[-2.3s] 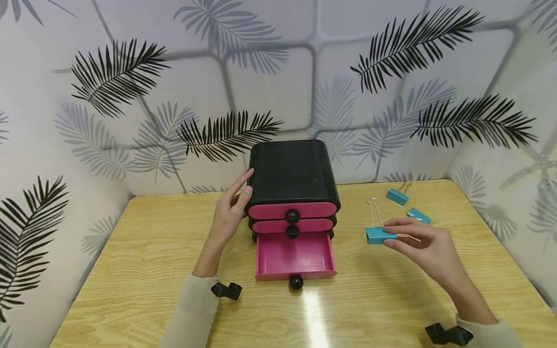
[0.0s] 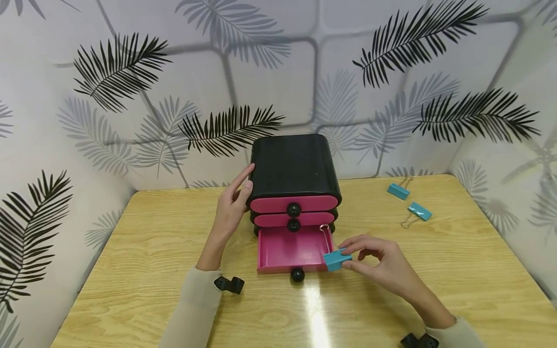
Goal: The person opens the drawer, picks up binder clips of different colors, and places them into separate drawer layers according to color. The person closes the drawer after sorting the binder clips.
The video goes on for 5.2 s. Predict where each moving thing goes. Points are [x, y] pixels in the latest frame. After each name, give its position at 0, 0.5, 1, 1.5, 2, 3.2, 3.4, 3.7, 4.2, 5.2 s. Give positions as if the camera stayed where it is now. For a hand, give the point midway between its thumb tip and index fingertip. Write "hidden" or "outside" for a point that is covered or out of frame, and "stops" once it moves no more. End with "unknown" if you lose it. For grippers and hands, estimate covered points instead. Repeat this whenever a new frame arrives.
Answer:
blue binder clip: [336, 259] [328, 261] [316, 259] [310, 257] [297, 255] [280, 258] stops
right hand: [339, 252] [332, 253] [319, 251] [312, 249] [301, 248] [287, 252] stops

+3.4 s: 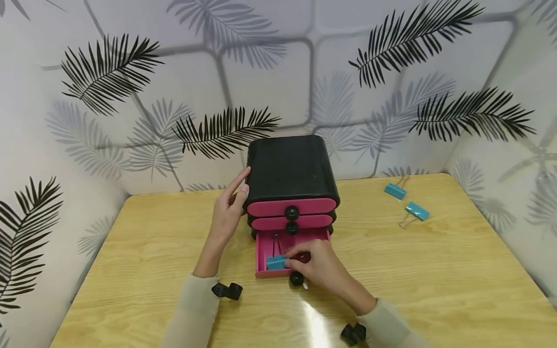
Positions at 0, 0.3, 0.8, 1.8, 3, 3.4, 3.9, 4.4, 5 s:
right hand: [285, 255] [283, 255] [281, 255] [283, 252] [316, 220] [329, 212] [350, 200] [380, 190] [405, 190]

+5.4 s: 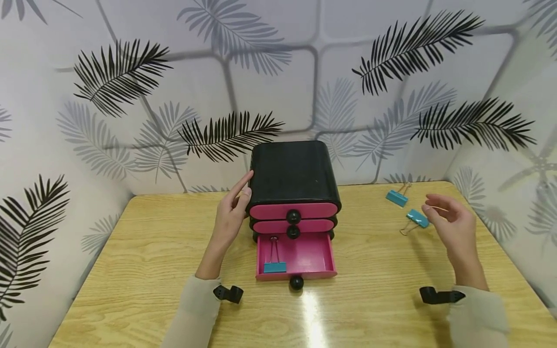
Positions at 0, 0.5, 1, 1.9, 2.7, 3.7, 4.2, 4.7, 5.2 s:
blue binder clip: [418, 218] [418, 218] [418, 218] [418, 220] [412, 222] [415, 223] [416, 221] [406, 223] [397, 219]
right hand: [413, 200] [417, 208] [412, 212] [409, 218] [409, 217] [402, 212] [401, 208] [401, 209] [391, 208]

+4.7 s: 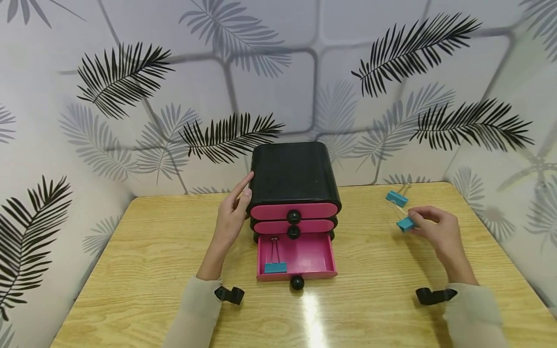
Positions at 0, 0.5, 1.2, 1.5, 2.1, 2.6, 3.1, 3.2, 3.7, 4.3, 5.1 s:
blue binder clip: [406, 223] [396, 218] [391, 216] [393, 213] [393, 213] [388, 214] [379, 220] [376, 222] [367, 227] [356, 236] [348, 248]
right hand: [400, 210] [390, 209] [386, 210] [388, 208] [389, 209] [385, 212] [379, 218] [377, 220] [369, 224] [358, 232] [351, 243]

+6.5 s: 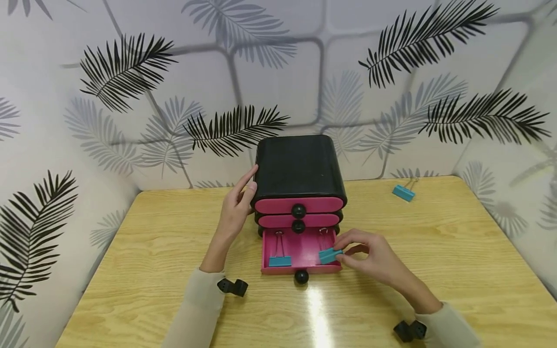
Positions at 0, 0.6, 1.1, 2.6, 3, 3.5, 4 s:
blue binder clip: [329, 255] [321, 257] [313, 258] [299, 258] stops
right hand: [334, 249] [326, 251] [319, 253] [305, 252] stops

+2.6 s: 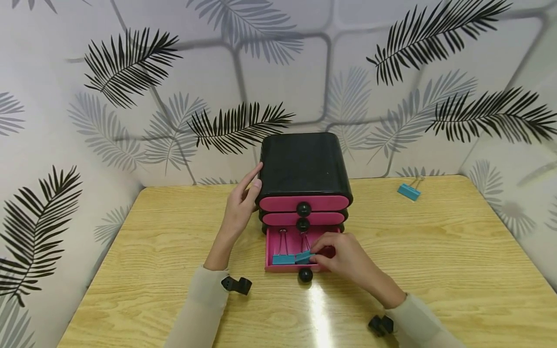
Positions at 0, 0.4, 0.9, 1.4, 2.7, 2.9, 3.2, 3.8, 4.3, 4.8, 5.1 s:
right hand: [310, 251] [311, 252] [311, 252] [311, 252] [322, 242] [327, 238] [335, 232] [350, 222] [365, 210] [385, 200] [398, 194]

